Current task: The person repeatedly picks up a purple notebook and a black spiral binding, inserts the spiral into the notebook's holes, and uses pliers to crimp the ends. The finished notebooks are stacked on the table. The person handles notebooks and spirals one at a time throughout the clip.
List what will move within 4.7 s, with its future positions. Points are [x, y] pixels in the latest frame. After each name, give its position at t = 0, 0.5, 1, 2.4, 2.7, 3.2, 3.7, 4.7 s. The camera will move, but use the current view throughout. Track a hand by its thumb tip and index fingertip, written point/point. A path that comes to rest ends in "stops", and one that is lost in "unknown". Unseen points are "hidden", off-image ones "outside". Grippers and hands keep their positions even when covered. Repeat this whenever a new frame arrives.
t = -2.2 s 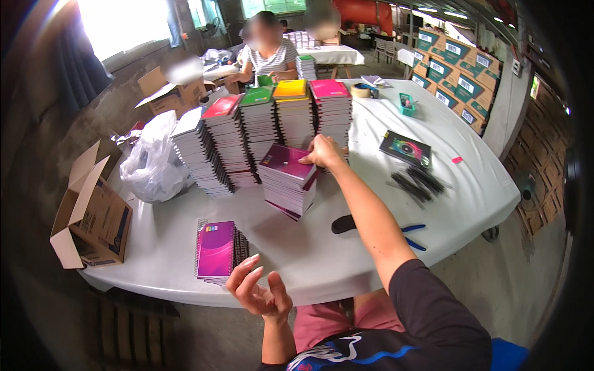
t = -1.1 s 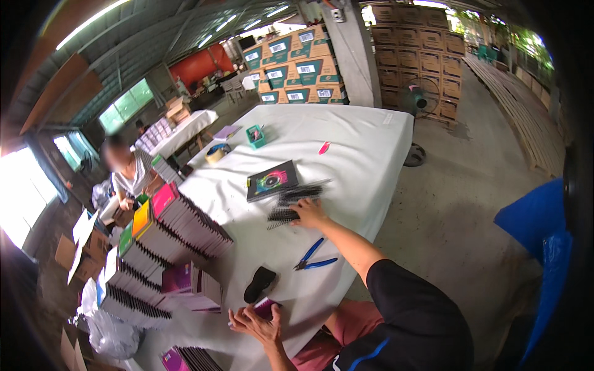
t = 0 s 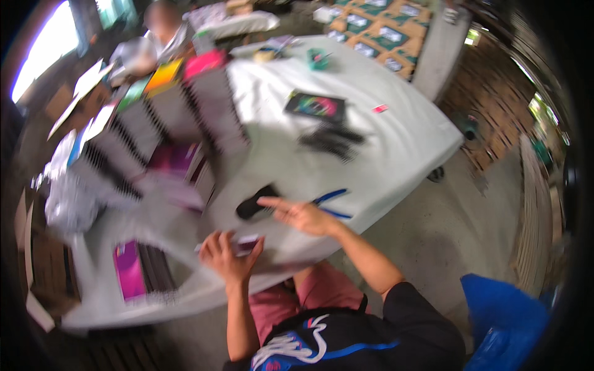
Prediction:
purple notebook: [234, 247] [240, 244] [238, 244] [247, 251] [247, 245] [244, 247] [246, 248] [241, 226]
black spiral binding: [295, 178] [276, 227] [271, 234] [292, 239] [285, 233] [278, 246] [266, 247] [241, 224]
black flat pad: [256, 201] [256, 201] [256, 201] [267, 226] [261, 223] [252, 236] [233, 249] [246, 216]
blue-handled pliers: [327, 203] [327, 203] [327, 203] [327, 203] [327, 203] [327, 203] [327, 203] [261, 254]
left hand: [258, 238]/[234, 239] [266, 237]/[246, 233] [269, 237]/[245, 237] [266, 246]/[242, 246] [260, 243]/[235, 243] [259, 248]/[213, 232] [262, 249]/[214, 233] [242, 242]/[230, 239]
right hand: [273, 216]/[262, 205] [271, 234]/[263, 229] [267, 229]/[260, 230] [279, 220]/[264, 220] [271, 226]/[254, 224] [257, 236]/[241, 232] [245, 234]/[231, 229] [265, 266]/[254, 247]

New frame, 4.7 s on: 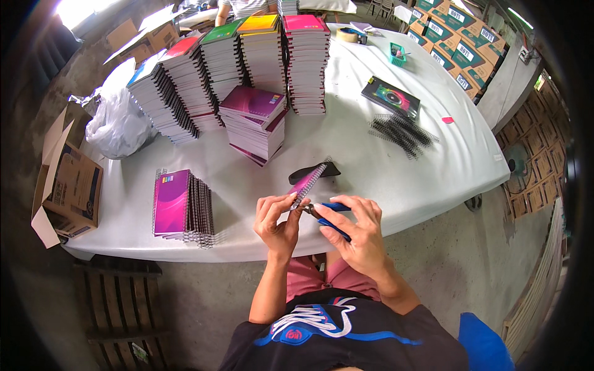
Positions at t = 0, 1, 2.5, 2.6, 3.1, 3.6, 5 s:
purple notebook: [304, 186] [271, 192] [166, 199] stops
purple notebook: [252, 102] [252, 102] [264, 100] [261, 101] [254, 102] [265, 97] [283, 205]
black spiral binding: [310, 184] [261, 174] [150, 204] [150, 204] [150, 204] [150, 204] hidden
blue-handled pliers: [328, 216] [389, 193] stops
left hand: [303, 202]/[294, 196] [234, 210]/[224, 196] [130, 267]/[122, 251] [136, 265]/[124, 254] [251, 194]/[246, 186] [259, 146]/[242, 134] [303, 202]/[283, 200]
right hand: [325, 230]/[321, 208] [343, 193]/[346, 171] [275, 94]/[287, 90] [275, 96]/[288, 94] [268, 96]/[275, 90] [280, 93]/[289, 91] [328, 165]/[324, 160]

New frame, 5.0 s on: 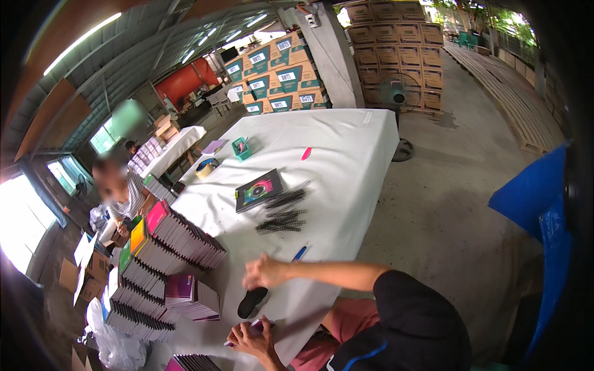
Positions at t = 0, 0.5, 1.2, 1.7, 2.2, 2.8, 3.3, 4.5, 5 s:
purple notebook: [251, 329] [247, 328] [249, 327] [254, 325] [252, 326] [249, 327] [253, 332] [259, 332] [264, 329]
black spiral binding: hidden hidden hidden [297, 291] [298, 291] [294, 291] [291, 311] [294, 314] [289, 312]
black flat pad: [251, 301] [251, 301] [251, 301] [251, 301] [251, 301] [251, 301] [248, 304] [264, 311] [262, 317]
left hand: [263, 317]/[250, 326] [265, 313]/[248, 322] [270, 312]/[249, 320] [275, 311]/[257, 318] [271, 314]/[251, 318] [263, 314]/[250, 318] [269, 322]/[247, 329] [273, 326]/[255, 332] [278, 326]/[256, 332]
right hand: [252, 283]/[248, 282] [257, 318]/[256, 317] [263, 317]/[258, 313] [267, 315]/[265, 311] [265, 317]/[266, 309] [259, 316]/[266, 310] [255, 298]/[245, 295] [270, 312]/[261, 315] [267, 317]/[259, 318]

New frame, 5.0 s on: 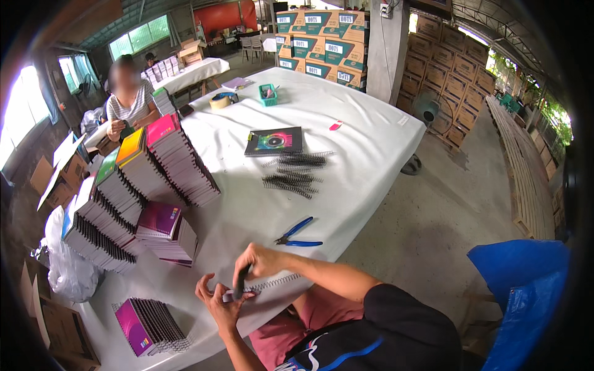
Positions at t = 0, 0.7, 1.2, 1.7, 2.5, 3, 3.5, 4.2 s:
purple notebook: [239, 295] [224, 296] [243, 282] [243, 281] [244, 286] [246, 282] [234, 274] [241, 264]
black spiral binding: [273, 283] [267, 287] [270, 278] [262, 275] [257, 285] [254, 281] [241, 259] [243, 250]
black flat pad: [241, 280] [233, 281] [241, 273] [233, 270] [223, 283] [219, 276] [225, 238] [225, 238]
blue-handled pliers: [296, 236] [296, 236] [296, 236] [296, 236] [296, 236] [296, 236] [296, 236] [309, 230]
left hand: [254, 294]/[227, 294] [245, 293]/[216, 291] [254, 282]/[219, 277] [251, 279]/[208, 273] [253, 285]/[210, 276] [254, 284]/[214, 276] [219, 277]/[214, 274] [233, 267]/[226, 268]
right hand: [247, 282]/[238, 282] [241, 284]/[229, 284] [244, 268]/[233, 269] [241, 266]/[228, 267] [224, 279]/[215, 278] [227, 274]/[217, 274] [273, 229]/[266, 207] [295, 249]/[297, 220]

